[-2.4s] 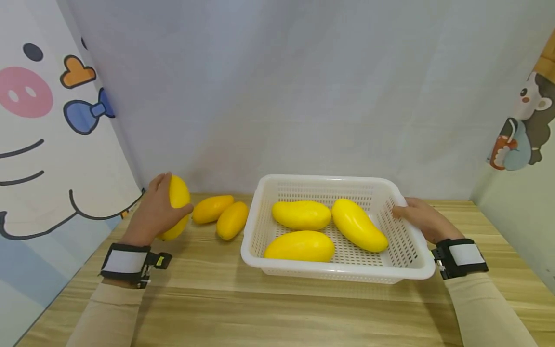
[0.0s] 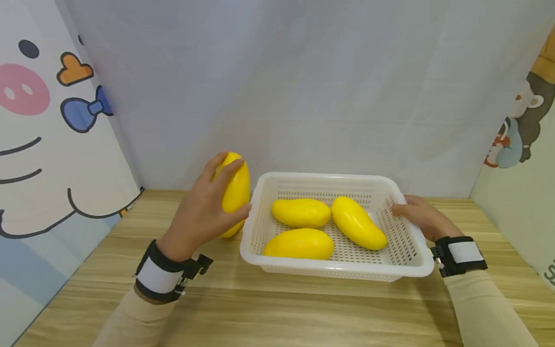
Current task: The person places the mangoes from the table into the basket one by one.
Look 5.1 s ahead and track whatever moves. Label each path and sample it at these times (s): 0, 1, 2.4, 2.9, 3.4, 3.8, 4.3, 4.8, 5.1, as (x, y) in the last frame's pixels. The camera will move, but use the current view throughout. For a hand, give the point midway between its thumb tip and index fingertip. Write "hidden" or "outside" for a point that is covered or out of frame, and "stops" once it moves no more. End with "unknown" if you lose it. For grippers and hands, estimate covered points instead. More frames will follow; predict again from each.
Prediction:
large yellow mango: (232, 194) (259, 190) (293, 192) (298, 197) (306, 201) (317, 202) (342, 208) (369, 229) (372, 234)
left hand: (245, 183) (269, 186) (303, 192) (307, 197) (315, 202) (325, 203) (350, 213) (373, 234) (376, 238)

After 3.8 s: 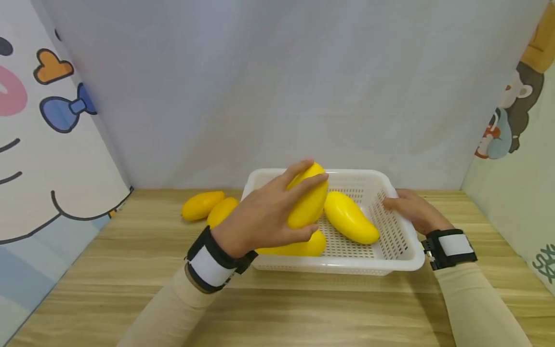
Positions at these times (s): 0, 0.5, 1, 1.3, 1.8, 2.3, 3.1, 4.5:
large yellow mango: (306, 200) (333, 205) (360, 225) (363, 230) (365, 234) (371, 236) (366, 243) (361, 246)
left hand: (315, 200) (340, 209) (364, 230) (367, 233) (371, 237) (373, 232) (371, 244) (370, 245)

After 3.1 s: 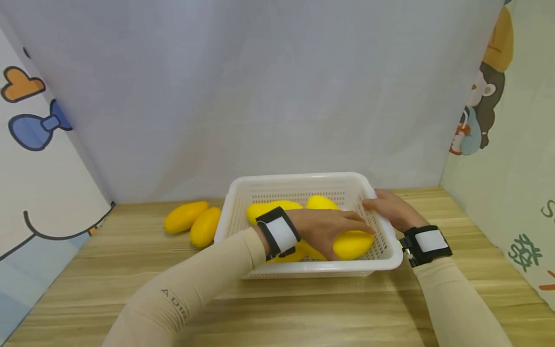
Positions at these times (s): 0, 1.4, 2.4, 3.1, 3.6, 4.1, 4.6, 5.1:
large yellow mango: (348, 245) (342, 247) (340, 248) stops
left hand: (352, 245) (352, 246) (347, 245) (346, 242) (350, 238) (350, 226) (341, 207) (327, 194)

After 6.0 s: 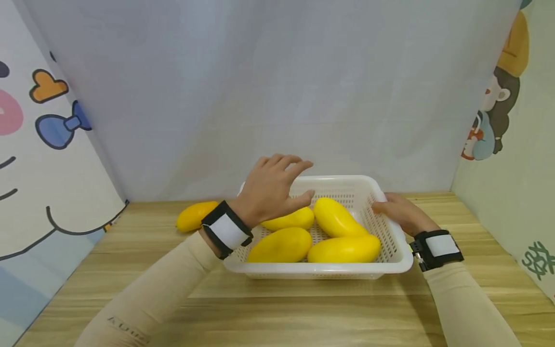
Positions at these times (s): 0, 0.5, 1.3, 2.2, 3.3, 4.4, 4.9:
left hand: (307, 177) (289, 172) (261, 167) (234, 172) (218, 189) stops

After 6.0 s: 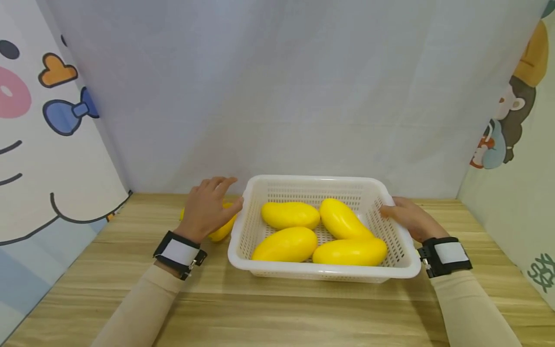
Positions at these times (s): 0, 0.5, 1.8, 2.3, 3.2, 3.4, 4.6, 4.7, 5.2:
small orange-yellow mango: (221, 223) (221, 223) (223, 221) (223, 222) (224, 221) (224, 222) (224, 218) (223, 216) (217, 208)
left hand: (238, 188) (238, 190) (243, 214) (243, 216) (240, 215) (240, 215) (238, 210) (236, 208) (226, 200)

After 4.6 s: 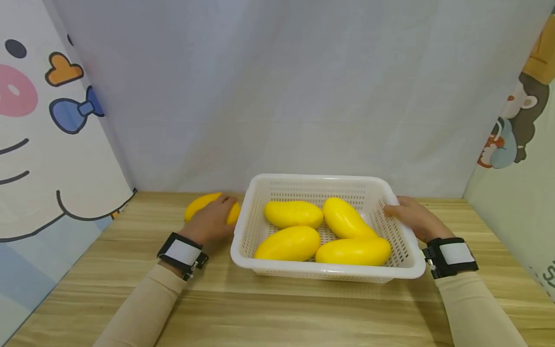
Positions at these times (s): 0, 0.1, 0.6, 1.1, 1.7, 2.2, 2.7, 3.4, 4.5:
small orange-yellow mango: (226, 217) (225, 215) (220, 206) (217, 200) (216, 194) (218, 188) (224, 185) (232, 187) (248, 188)
left hand: (240, 209) (239, 207) (229, 198) (224, 192) (224, 186) (227, 181) (233, 178) (242, 180) (255, 180)

